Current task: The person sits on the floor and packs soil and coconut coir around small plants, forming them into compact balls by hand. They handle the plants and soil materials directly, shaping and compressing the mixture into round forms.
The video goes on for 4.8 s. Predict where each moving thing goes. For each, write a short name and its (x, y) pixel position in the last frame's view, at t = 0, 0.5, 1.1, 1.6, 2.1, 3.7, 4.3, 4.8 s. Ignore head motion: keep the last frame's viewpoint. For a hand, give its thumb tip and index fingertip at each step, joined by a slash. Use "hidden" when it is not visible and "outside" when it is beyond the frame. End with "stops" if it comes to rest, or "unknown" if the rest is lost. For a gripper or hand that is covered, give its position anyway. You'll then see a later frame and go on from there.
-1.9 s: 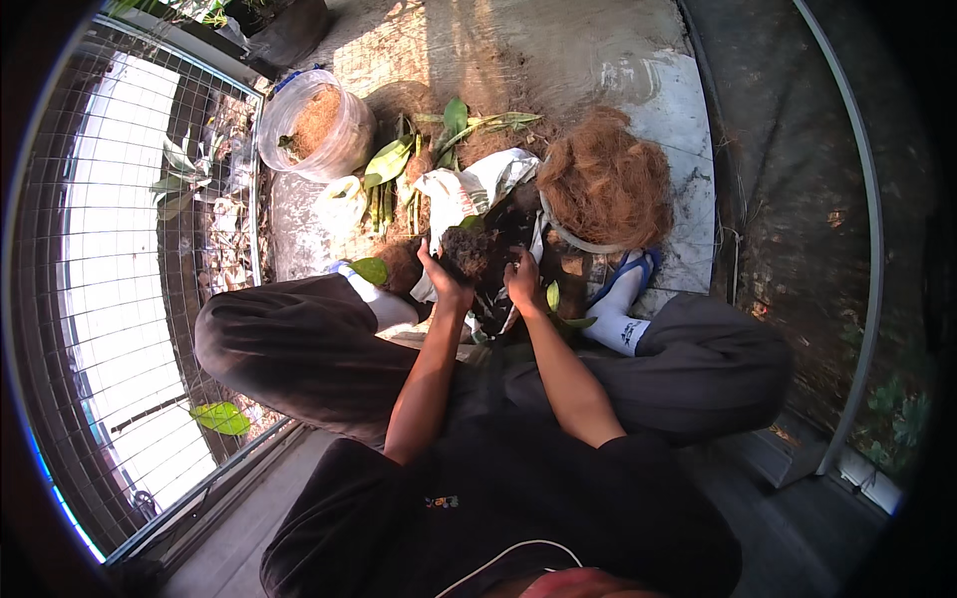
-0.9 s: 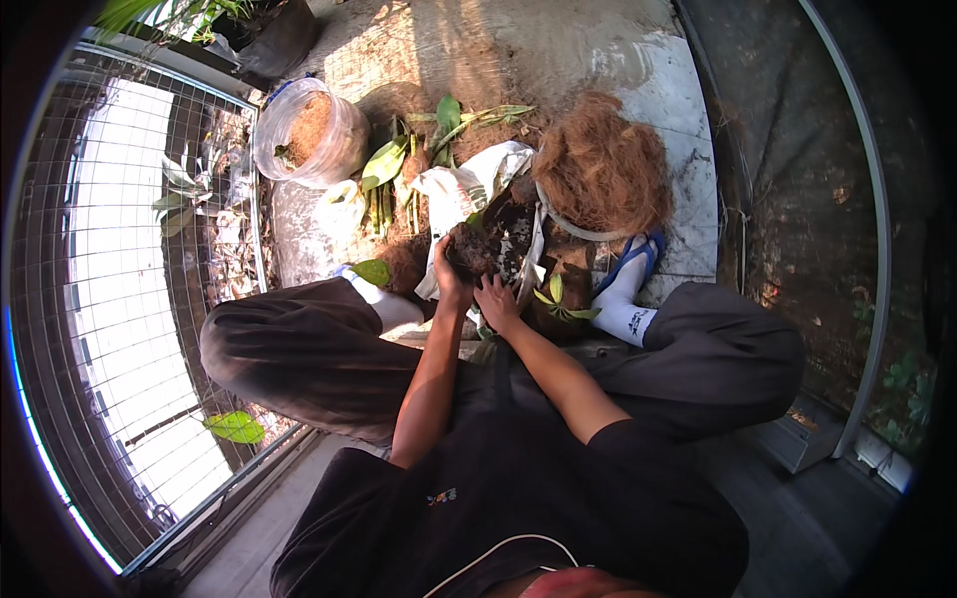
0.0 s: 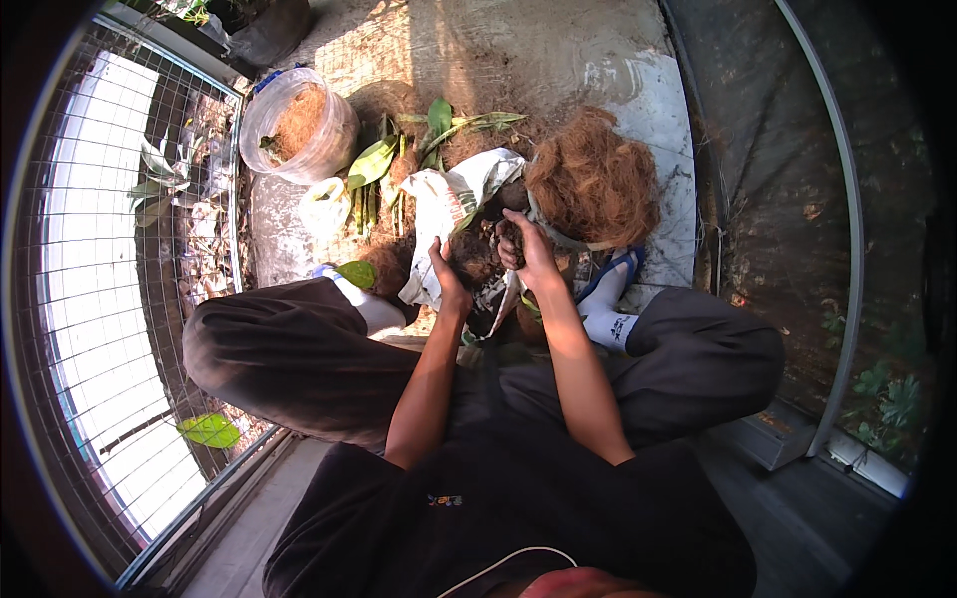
soil ball with a small green-leaved plant: (473, 256) (476, 261) (480, 274) (478, 275) (467, 263) (467, 263) (465, 249) (465, 218)
clump of brown coconut coir: hidden hidden hidden hidden hidden (613, 174) (701, 109) (558, 176)
left hand: (433, 240)/(465, 228) (446, 239)/(477, 230) (458, 247)/(480, 246) (451, 248)/(474, 244) (438, 240)/(471, 230) (439, 242)/(469, 236) (434, 226)/(462, 220) (425, 188)/(470, 180)
right hand: (509, 211)/(506, 233) (487, 220)/(481, 247) (467, 263)/(468, 256) (467, 280)/(464, 263) (494, 240)/(489, 226) (627, 180)/(644, 182) (743, 140)/(723, 118) (592, 203)/(570, 187)

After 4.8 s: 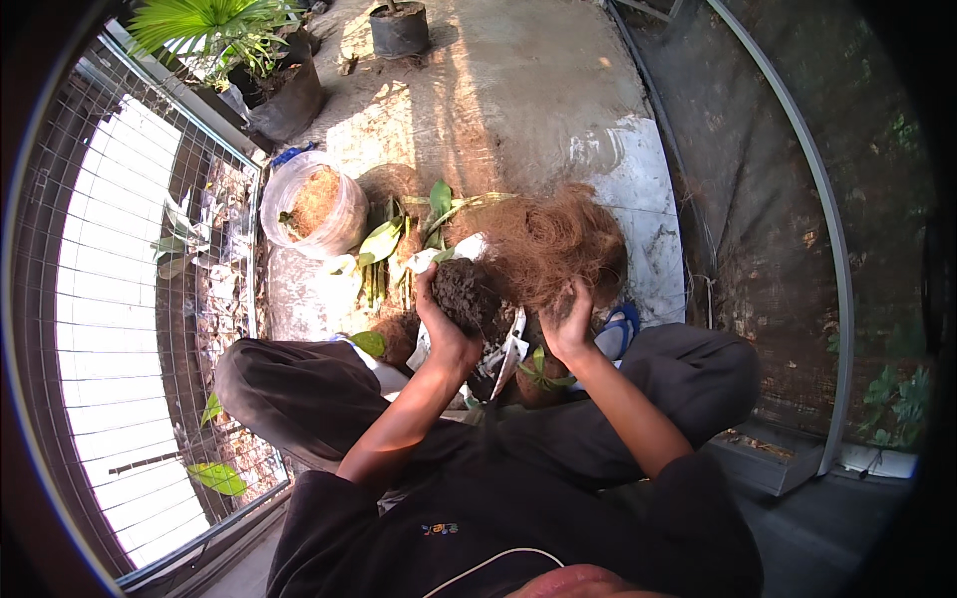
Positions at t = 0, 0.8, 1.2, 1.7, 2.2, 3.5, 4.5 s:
soil ball with a small green-leaved plant: (462, 293) (485, 303) (483, 295) (505, 295) (519, 278) (472, 293) (460, 301)
clump of brown coconut coir: (541, 251) (532, 274) (532, 279) (535, 273) (519, 283) (525, 273) (461, 295)
left hand: (427, 268)/(465, 260) (460, 281)/(473, 278) (489, 284)/(471, 276) (475, 277)/(474, 266) (434, 275)/(451, 270) (435, 268)/(477, 260) (426, 282)/(465, 260)
right hand: (572, 273)/(552, 260) (529, 304)/(530, 282) (493, 322)/(506, 285) (513, 294)/(509, 277) (552, 264)/(530, 256) (569, 268)/(566, 259) (467, 348)/(471, 284)

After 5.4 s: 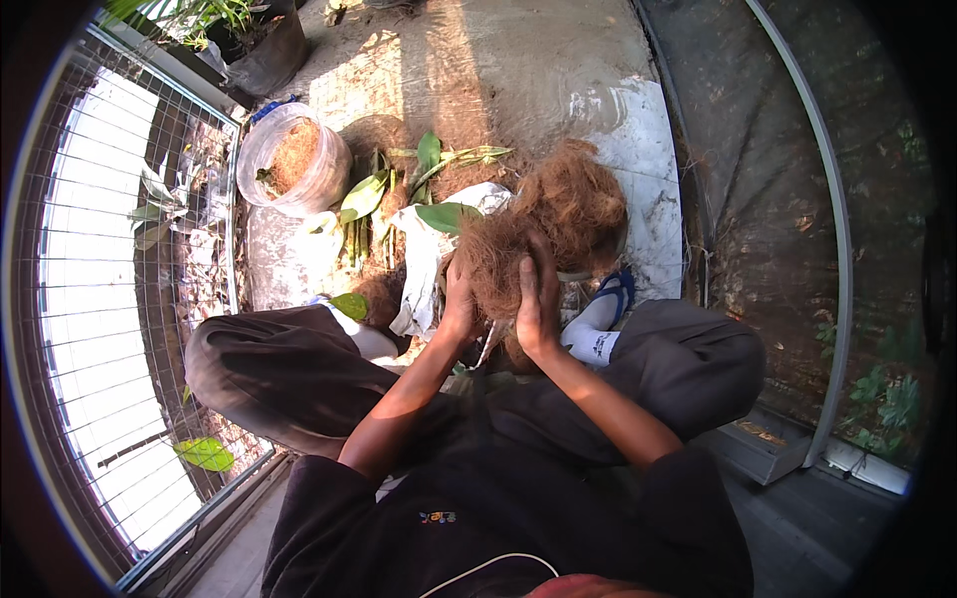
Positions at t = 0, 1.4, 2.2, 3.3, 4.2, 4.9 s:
soil ball with a small green-leaved plant: (495, 266) (491, 259) (502, 240) (443, 257) (484, 258) (504, 271)
clump of brown coconut coir: (495, 262) (491, 256) (502, 240) (443, 257) (484, 255) (504, 268)
left hand: (467, 247)/(489, 235) (478, 250)/(472, 230) (433, 246)/(474, 216) (407, 247)/(452, 222) (456, 257)/(476, 239) (518, 306)/(482, 246)
right hand: (523, 260)/(523, 228) (506, 250)/(495, 225) (496, 267)/(523, 205) (516, 256)/(512, 228) (480, 286)/(520, 219) (535, 246)/(500, 249)

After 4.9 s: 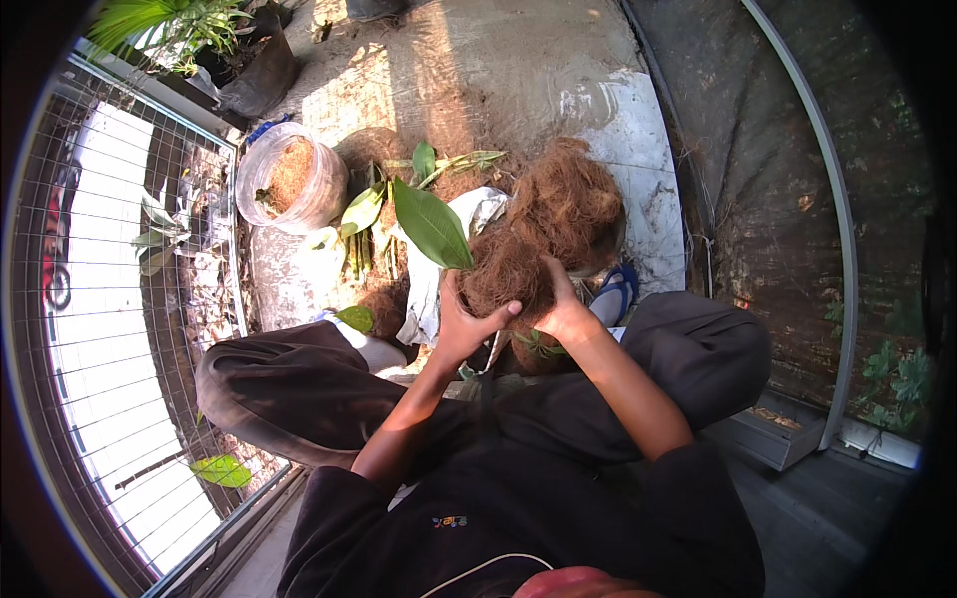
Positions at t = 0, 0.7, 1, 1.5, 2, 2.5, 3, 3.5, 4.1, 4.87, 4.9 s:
soil ball with a small green-leaved plant: (502, 275) (501, 303) (476, 285) (463, 278) (456, 275) (460, 288) (522, 294) (559, 295) stops
clump of brown coconut coir: (502, 272) (501, 303) (476, 285) (464, 278) (456, 275) (460, 286) (523, 291) (561, 296) stops
left hand: (518, 308)/(480, 251) (509, 312)/(491, 270) (436, 272)/(464, 256) (423, 265)/(457, 249) (426, 265)/(441, 254) (453, 286)/(446, 276) (524, 318)/(513, 276) (548, 298)/(547, 278) (541, 305)/(545, 286) (438, 246)/(424, 217) (441, 246)/(428, 217)
right hand: (533, 248)/(497, 253) (512, 268)/(479, 279) (522, 254)/(499, 256) (459, 318)/(488, 247) (449, 295)/(475, 251) (482, 286)/(479, 272) (540, 296)/(531, 289) (561, 302)/(552, 305) (555, 299)/(555, 308) (560, 294)/(566, 301) (562, 292)/(570, 299)

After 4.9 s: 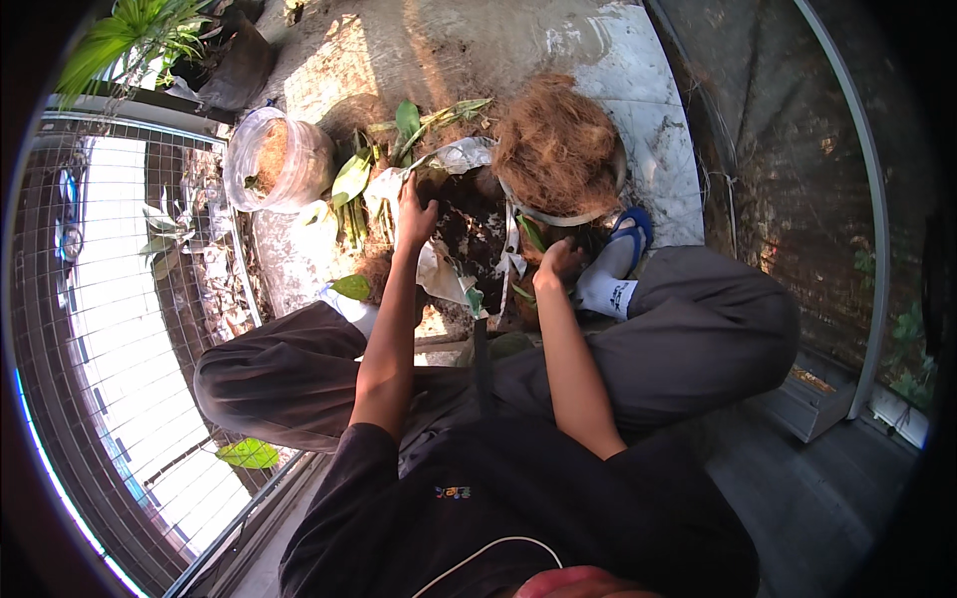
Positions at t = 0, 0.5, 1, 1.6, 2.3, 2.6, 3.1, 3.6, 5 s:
left hand: (433, 203)/(417, 175) (440, 220)/(416, 190) (443, 235)/(424, 198) (475, 217)/(469, 180) (466, 253)/(467, 225) (453, 250)/(449, 221) (467, 272)/(465, 268) (440, 246)/(431, 225) (448, 239)/(435, 235)
right hand: (567, 240)/(578, 247) (450, 265)/(448, 259) (478, 258)/(484, 261) (473, 264)/(477, 268) (491, 253)/(492, 252) (486, 273)/(497, 249) (492, 281)/(497, 286) (490, 252)/(493, 253) (494, 255)/(492, 249)

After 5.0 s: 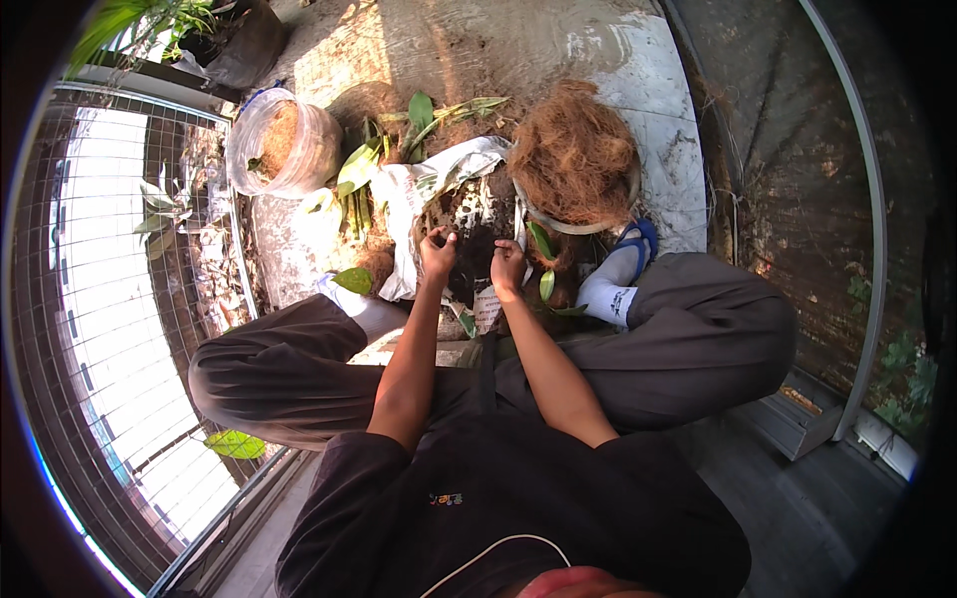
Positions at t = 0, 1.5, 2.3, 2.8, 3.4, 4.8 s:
white sack of soil: (455, 224) (489, 227) (476, 229) (475, 229) (472, 222) (450, 230)
plant cutting with a broad green leaf: (420, 114) (420, 114) (420, 114) (423, 107) (395, 77) (479, 200)
small brown piece of coconut husk: hidden (452, 185) (339, 160) (357, 176) stops
left hand: (453, 231)/(440, 226) (458, 206)/(449, 196) (354, 180)/(329, 165) (430, 131)/(428, 117) (413, 99)/(404, 92) (476, 248)/(488, 243)
right hand: (498, 251)/(496, 244) (515, 252)/(511, 244) (512, 256)/(508, 247) (500, 253)/(498, 248) (497, 248)/(494, 242) (477, 211)/(481, 199)

